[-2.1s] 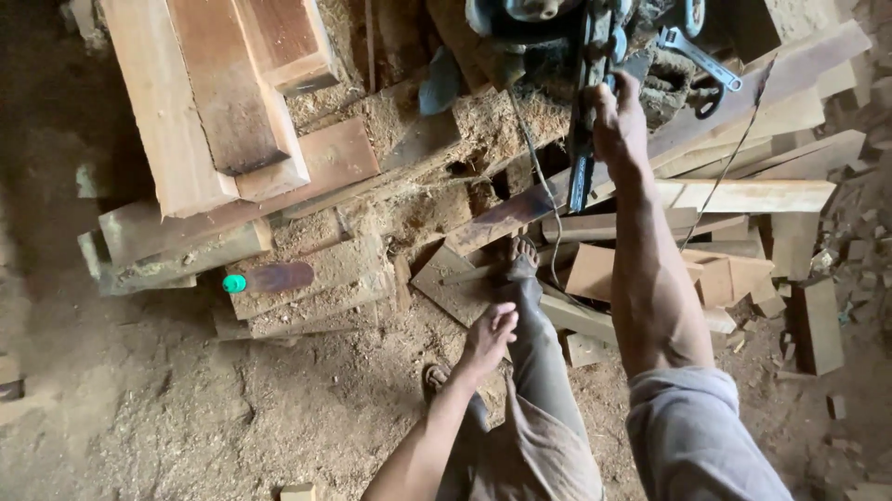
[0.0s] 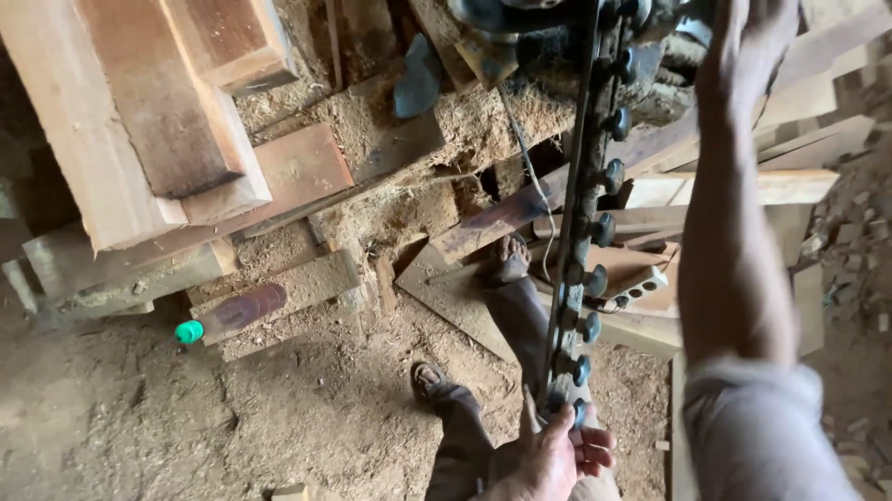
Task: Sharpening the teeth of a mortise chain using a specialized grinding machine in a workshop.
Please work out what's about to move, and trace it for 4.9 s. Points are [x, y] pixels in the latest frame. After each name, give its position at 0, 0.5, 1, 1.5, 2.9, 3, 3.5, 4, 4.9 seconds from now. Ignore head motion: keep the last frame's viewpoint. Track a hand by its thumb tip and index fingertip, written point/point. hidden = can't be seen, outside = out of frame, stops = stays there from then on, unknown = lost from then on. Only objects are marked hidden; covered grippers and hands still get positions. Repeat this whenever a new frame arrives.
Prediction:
long metal blade-holder jig with clamp knobs: [591, 195] [594, 185] [593, 180] [615, 69] [603, 124] [604, 104] [598, 112] [589, 226] [607, 74]
left hand: [564, 401]/[597, 410] [566, 479]/[588, 460] outside/[364, 499] outside [396, 490]/[395, 489] [397, 490]/[397, 489] outside outside/[392, 498] [405, 485]/[406, 479]
right hand: outside [582, 394]/[596, 361] [587, 359]/[596, 321] [617, 149]/[620, 121] [604, 246]/[610, 213] [613, 193]/[616, 163] [611, 182]/[616, 152] [581, 403]/[589, 364] [623, 111]/[626, 87]

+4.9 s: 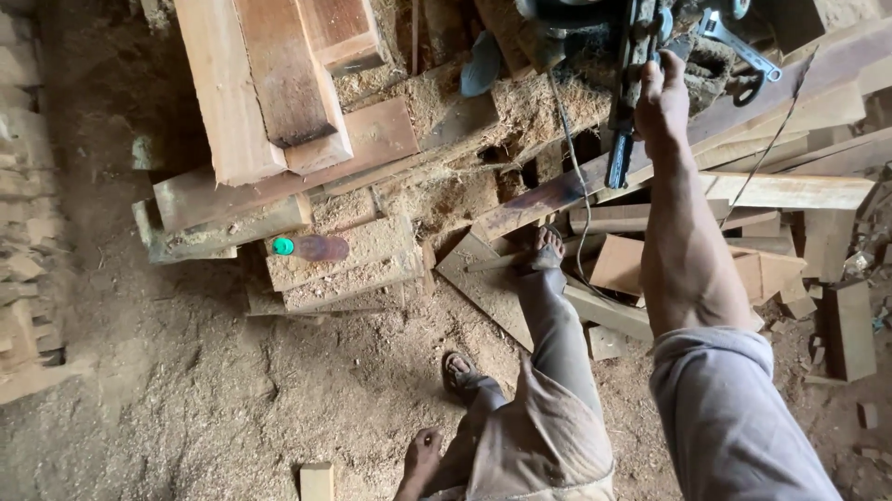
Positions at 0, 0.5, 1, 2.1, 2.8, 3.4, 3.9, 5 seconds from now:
long metal blade-holder jig with clamp knobs: [641, 39] [637, 70] [634, 107] [643, 80] [640, 43] [639, 100] [627, 153] [645, 28]
left hand: [441, 430]/[440, 429] [434, 442]/[433, 440] [429, 444]/[430, 443] [442, 425]/[443, 425] [452, 416]/[449, 415] [438, 433]/[436, 431] [432, 439]/[430, 436] [458, 397]/[455, 397]
right hand: [654, 66]/[657, 51] [645, 119]/[651, 103] [631, 198]/[637, 178] [637, 185]/[644, 163] [650, 85]/[656, 71] [637, 181]/[644, 165] [620, 276]/[627, 254] [655, 67]/[657, 57]

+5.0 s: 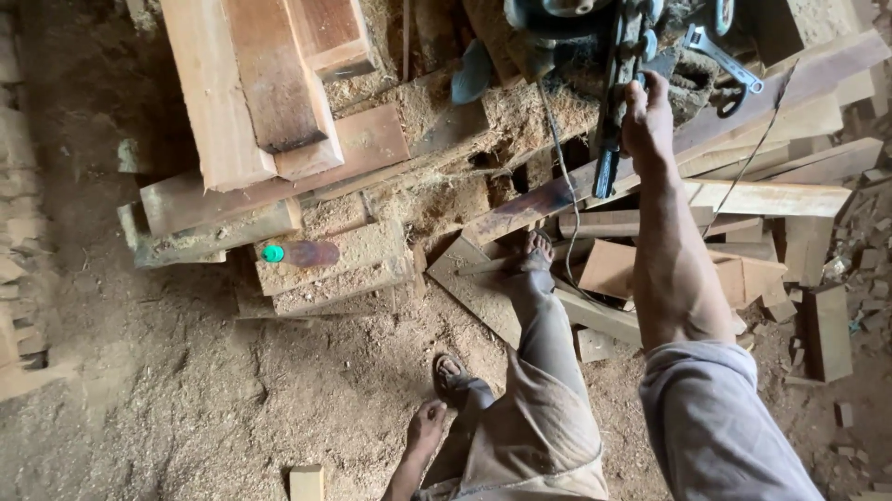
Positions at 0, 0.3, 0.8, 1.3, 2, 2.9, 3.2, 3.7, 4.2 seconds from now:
long metal blade-holder jig with clamp knobs: [629, 45] [627, 75] [617, 124] [610, 171] [634, 45] [623, 105] [616, 143] [614, 159] [635, 38]
left hand: [445, 402]/[443, 400] [437, 423]/[436, 419] [424, 435]/[423, 431] [418, 441]/[417, 437] [445, 390]/[442, 386] [429, 426]/[428, 422] [425, 435]/[424, 434] [419, 441]/[419, 440] [447, 380]/[445, 377]
right hand: [638, 83]/[640, 72] [631, 128]/[637, 114] [616, 207]/[622, 190] [600, 310]/[608, 287] [643, 81]/[648, 68] [625, 173]/[630, 158] [613, 234]/[619, 214] [601, 303]/[610, 281] [640, 87]/[646, 72]

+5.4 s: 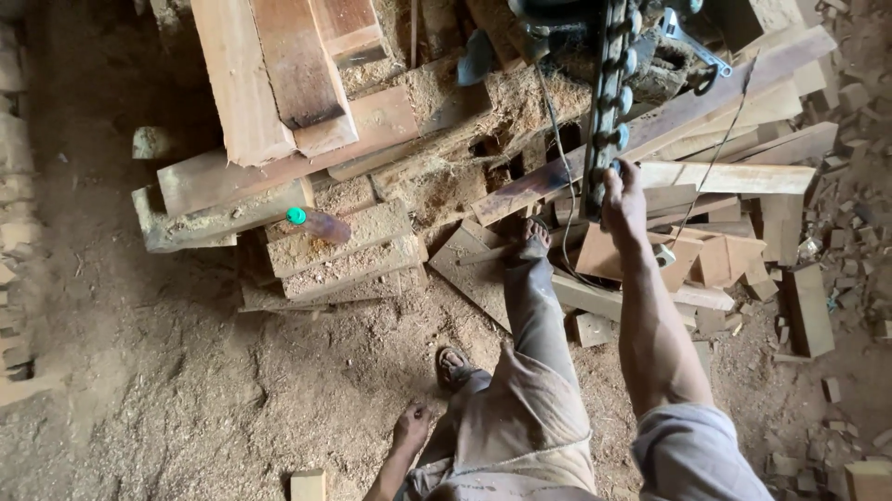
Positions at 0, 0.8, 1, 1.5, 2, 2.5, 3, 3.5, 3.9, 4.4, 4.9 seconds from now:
long metal blade-holder jig with clamp knobs: [610, 86] [616, 47] [622, 7] [619, 18] [615, 76] [611, 122] [612, 131] [611, 129] [611, 138] [612, 144] [588, 252]
left hand: [433, 402]/[427, 407] [440, 376]/[439, 378] [453, 359]/[450, 355] [452, 376]/[448, 375] [440, 413]/[437, 413] [456, 401]/[452, 396] [566, 319]/[586, 342] [598, 291]/[614, 305] [603, 299]/[614, 296] [590, 300]/[596, 303] [464, 339]/[464, 343]
right hand: [613, 172]/[617, 159] [619, 140]/[620, 125] [628, 61]/[630, 50] [628, 49]/[631, 42] [619, 146]/[623, 136] [609, 241]/[612, 226] [603, 282]/[614, 270] [605, 279]/[607, 265] [650, 166]/[648, 182] [632, 38]/[642, 55] [691, 204]/[682, 222]

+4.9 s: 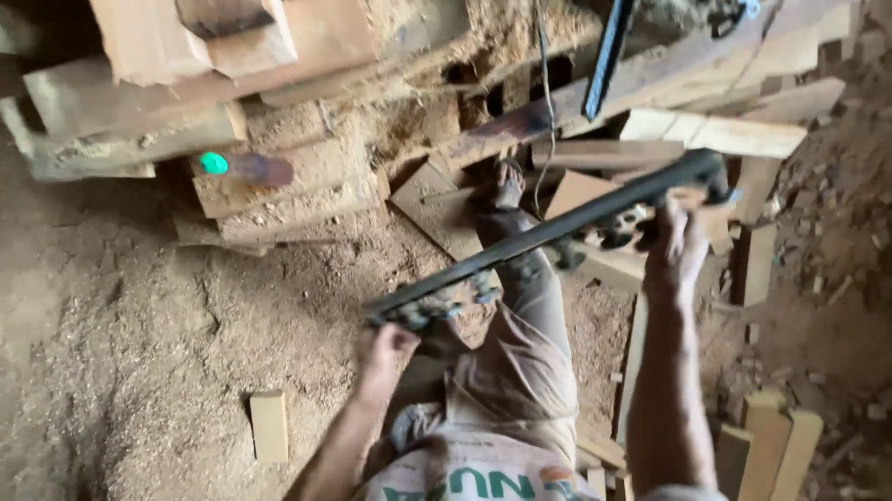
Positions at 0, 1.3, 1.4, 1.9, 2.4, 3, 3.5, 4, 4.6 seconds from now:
long metal blade-holder jig with clamp knobs: [546, 239] [521, 423] [527, 424] [534, 452] [509, 431] [515, 430] [512, 426] [504, 426] [511, 418]
left hand: [403, 322]/[403, 326] [355, 404]/[354, 408] [361, 401]/[360, 407] [395, 391]/[387, 395] [363, 396]/[349, 404] [387, 419]/[377, 425] [384, 416]/[371, 430] [367, 406]/[355, 420] [349, 395]/[344, 404]
right hand: [668, 199]/[655, 214] [610, 467]/[605, 465] [608, 475]/[605, 473] outside [577, 475]/[570, 470] [576, 459]/[566, 451] [572, 449]/[564, 443] [571, 451]/[559, 448] [584, 442]/[579, 446]

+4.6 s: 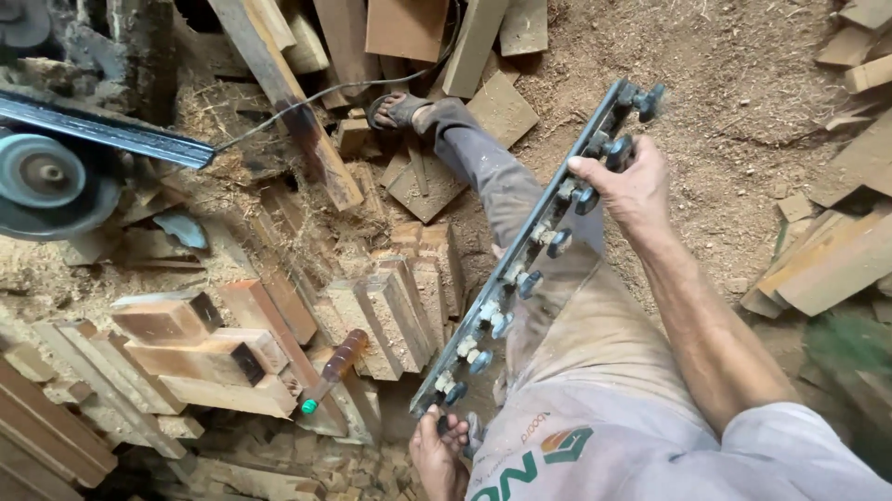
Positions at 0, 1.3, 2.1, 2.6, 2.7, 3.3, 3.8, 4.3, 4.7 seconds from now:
long metal blade-holder jig with clamp knobs: [527, 250] [487, 260] [473, 268] [467, 267] [466, 269] [451, 293] [462, 302] [476, 290] [482, 286]
left hand: [432, 411]/[442, 416] [452, 416]/[466, 421] [452, 421]/[467, 426] [458, 428]/[482, 436] [457, 431]/[479, 436] [437, 469]/[421, 462] [453, 458]/[409, 471] [457, 433]/[404, 456] [464, 426]/[411, 448]
right hand: [575, 162]/[610, 148] [484, 158]/[518, 143] [456, 152]/[488, 156] [459, 147]/[478, 156] [471, 145]/[484, 154] [504, 144]/[496, 159] [524, 161]/[517, 179] [550, 161]/[547, 178] [554, 161]/[549, 176]

